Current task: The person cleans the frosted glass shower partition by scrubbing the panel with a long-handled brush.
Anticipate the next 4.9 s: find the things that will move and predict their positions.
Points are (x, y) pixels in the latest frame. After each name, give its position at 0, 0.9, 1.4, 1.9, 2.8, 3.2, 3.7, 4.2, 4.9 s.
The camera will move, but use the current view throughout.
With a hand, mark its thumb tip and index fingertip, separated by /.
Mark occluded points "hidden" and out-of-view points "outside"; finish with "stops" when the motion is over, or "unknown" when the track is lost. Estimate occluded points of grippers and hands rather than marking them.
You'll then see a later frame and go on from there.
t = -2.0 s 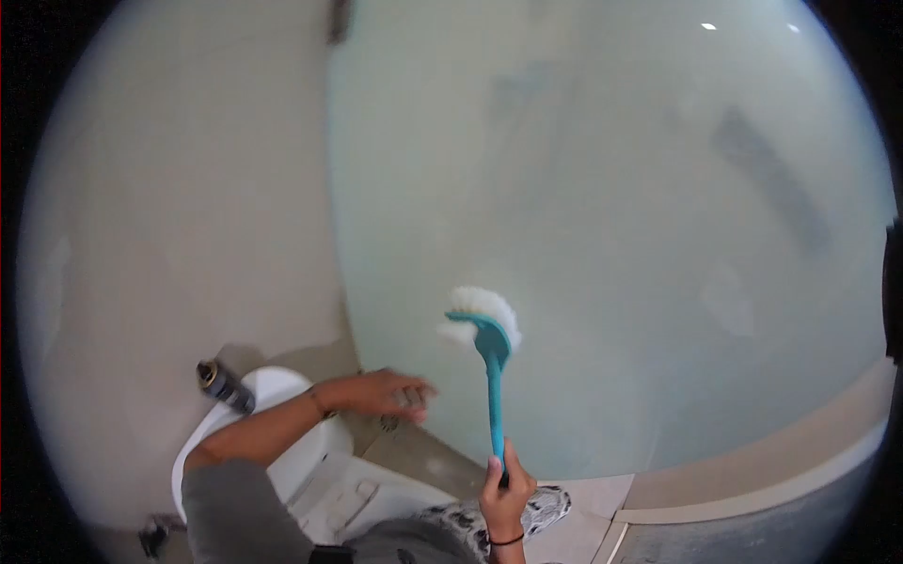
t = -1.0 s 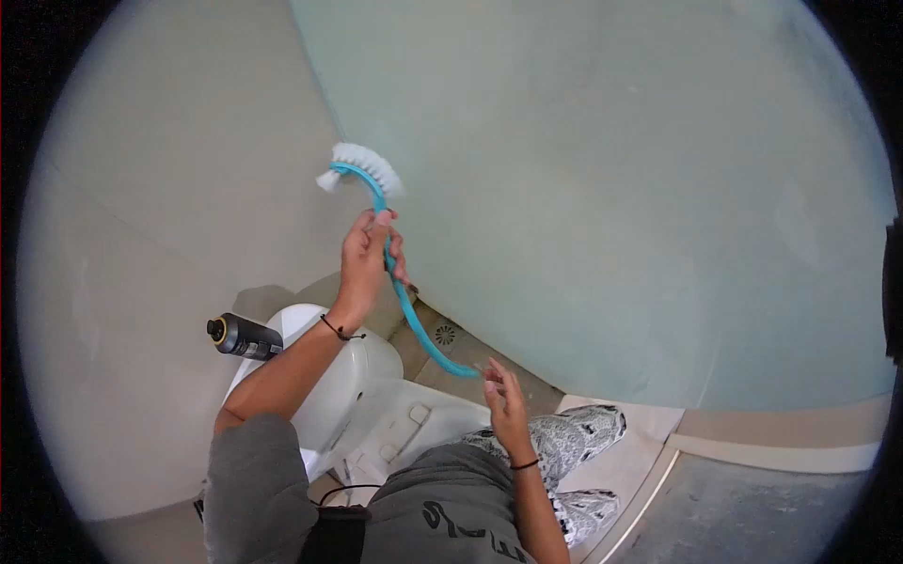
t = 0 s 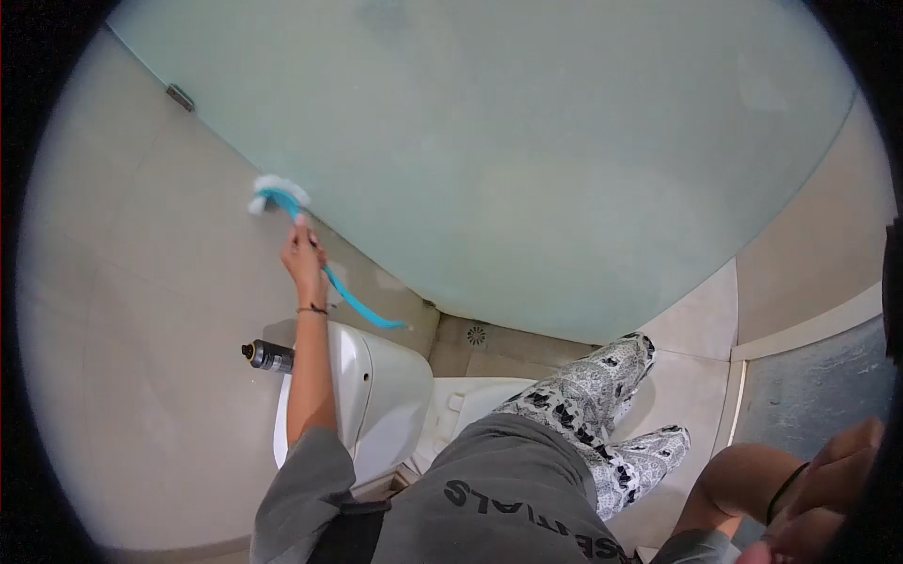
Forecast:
teal long-handled scrub brush: (316, 254) (315, 233) (321, 239) (366, 259) (428, 305) (396, 288) (392, 285) (422, 292) (365, 269)
left hand: (302, 218)/(312, 234) (284, 203)/(303, 211) (304, 217)/(318, 225) (352, 244)/(368, 257) (400, 269)/(411, 260) (380, 261)/(396, 258) (414, 321)/(406, 322) (419, 343)/(403, 346) (424, 356)/(415, 354)
right hand: (722, 542)/(738, 551) (536, 359)/(539, 354) (522, 381)/(521, 383) (519, 380)/(521, 380) (536, 346)/(541, 330) (443, 353)/(434, 333) (440, 342)/(446, 329) (474, 348)/(473, 331) (421, 310)/(417, 293)

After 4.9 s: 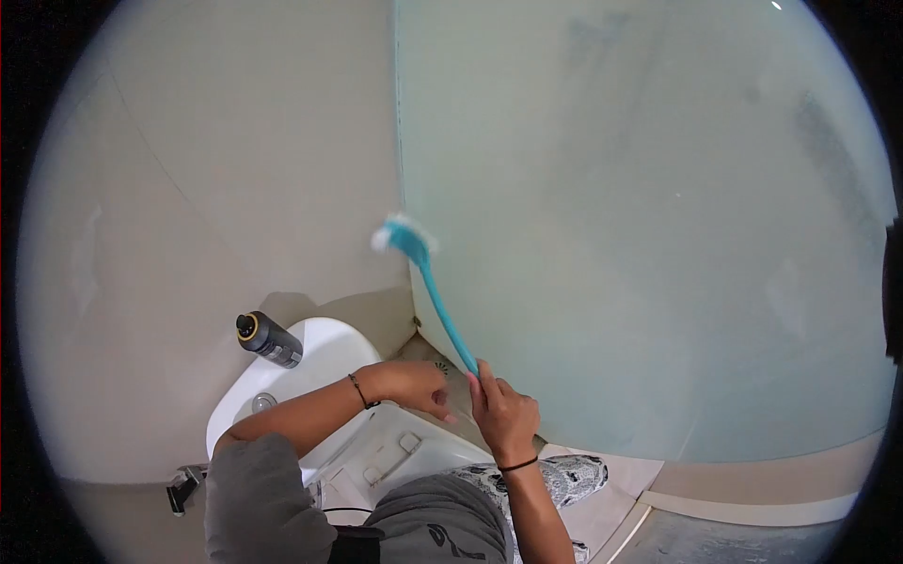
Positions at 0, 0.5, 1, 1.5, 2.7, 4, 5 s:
teal long-handled scrub brush: (437, 302) (426, 269) (424, 280) (442, 329) (516, 361) (616, 346) (442, 304)
left hand: (450, 424)/(429, 408) (433, 447)/(408, 421) (428, 453)/(405, 428) (432, 452)/(408, 424) (429, 445)/(413, 422) stops
right hand: (478, 383)/(485, 366) (453, 360)/(462, 346) (448, 355)/(454, 343) (473, 393)/(480, 382) (539, 454)/(549, 442) (568, 453)/(576, 443) (469, 386)/(478, 374)

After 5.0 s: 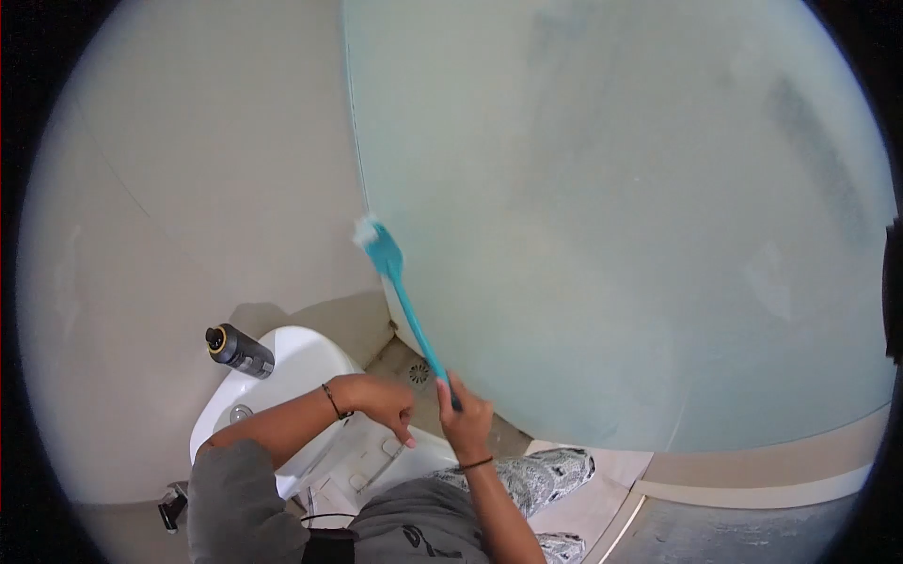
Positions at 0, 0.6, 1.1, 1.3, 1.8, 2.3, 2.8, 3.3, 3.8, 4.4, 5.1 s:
teal long-handled scrub brush: (406, 306) (402, 303) (393, 280) (423, 338) (514, 335) (534, 393) (605, 400) (747, 444) (587, 383) (576, 373) (564, 400)
right hand: (439, 386)/(448, 373) (437, 370)/(443, 362) (425, 360)/(431, 350) (454, 405)/(462, 396) (526, 451)/(538, 439) (563, 482)/(572, 474) (600, 499)/(609, 493) (639, 518)/(636, 510) (570, 481)/(581, 472) (571, 480)/(580, 471) (569, 485)/(572, 482)

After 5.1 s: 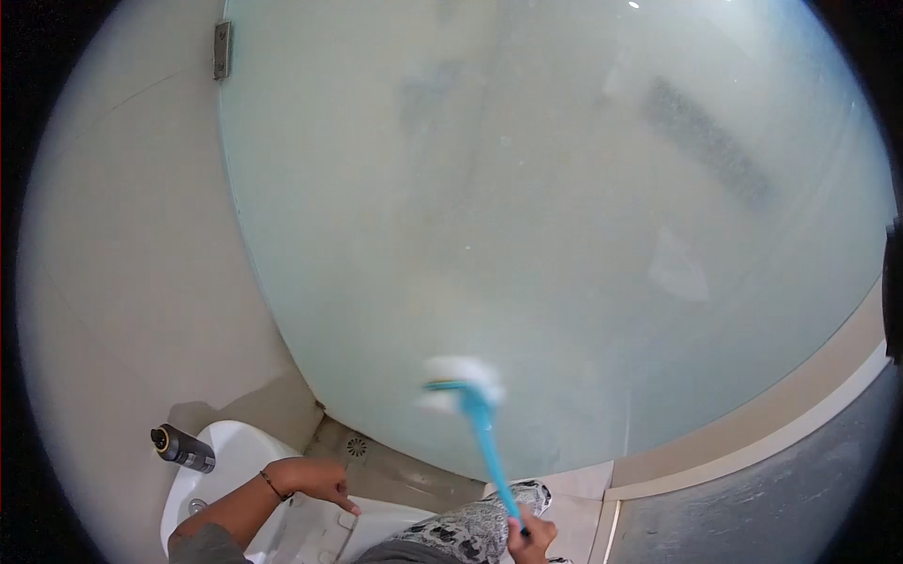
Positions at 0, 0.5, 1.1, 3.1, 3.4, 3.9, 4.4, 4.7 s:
teal long-handled scrub brush: (487, 443) (470, 442) (632, 423) hidden hidden (627, 407) (369, 420) (340, 412)
right hand: (516, 517)/(519, 513) (521, 521)/(526, 528) (563, 515)/(558, 507) unknown

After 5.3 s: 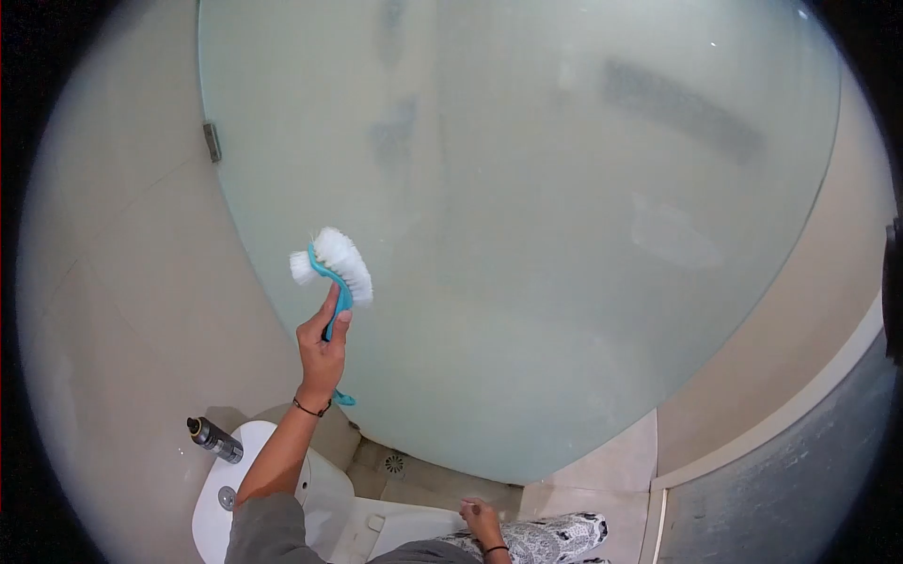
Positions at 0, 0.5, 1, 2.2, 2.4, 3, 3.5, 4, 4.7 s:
teal long-handled scrub brush: (332, 327) (350, 358) (369, 342) (381, 313) (324, 292) (318, 316) (282, 313) (334, 314) (597, 479)
left hand: (349, 319)/(341, 295) (348, 337)/(348, 337) (375, 333)/(370, 340) (387, 303)/(383, 295) (339, 280)/(330, 254) (333, 304)/(319, 273) (285, 278)/(282, 266) (339, 295)/(332, 275) (600, 484)/(610, 473)
right hand: (464, 505)/(464, 502) (469, 500)/(472, 498) (464, 495)/(467, 495) (469, 496)/(468, 494) (469, 495)/(468, 492) (470, 492)/(467, 491) (467, 495)/(466, 493) (468, 494)/(465, 492) (558, 497)/(547, 487)

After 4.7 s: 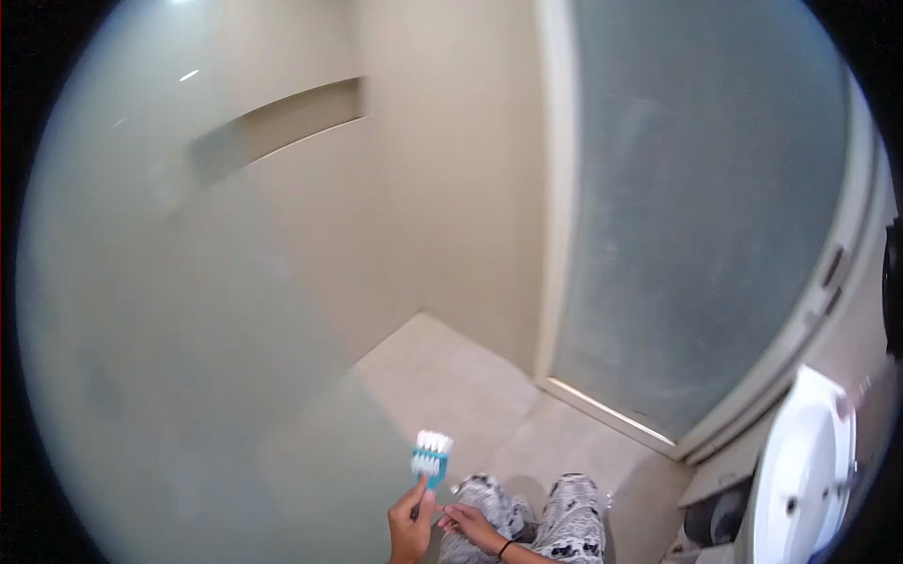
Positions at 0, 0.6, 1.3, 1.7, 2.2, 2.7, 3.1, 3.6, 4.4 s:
teal long-handled scrub brush: (423, 496) (617, 376) (711, 176) (831, 137) (837, 111) (813, 95) (810, 87) (794, 102) (786, 143)
left hand: (429, 497)/(429, 481) (616, 361)/(625, 367) (624, 173)/(636, 189) (612, 73)/(620, 87) (580, 9)/(575, 11) (584, 15)/(566, 9) (582, 24)/(573, 10) (587, 25)/(580, 16) (582, 26)/(578, 18)
right hand: (449, 509)/(435, 511) (602, 388)/(602, 378) (705, 166)/(697, 155) (824, 126)/(823, 113) (828, 106)/(831, 96) (806, 95)/(809, 80) (802, 86)/(807, 70) (795, 104)/(798, 92) (785, 142)/(785, 135)

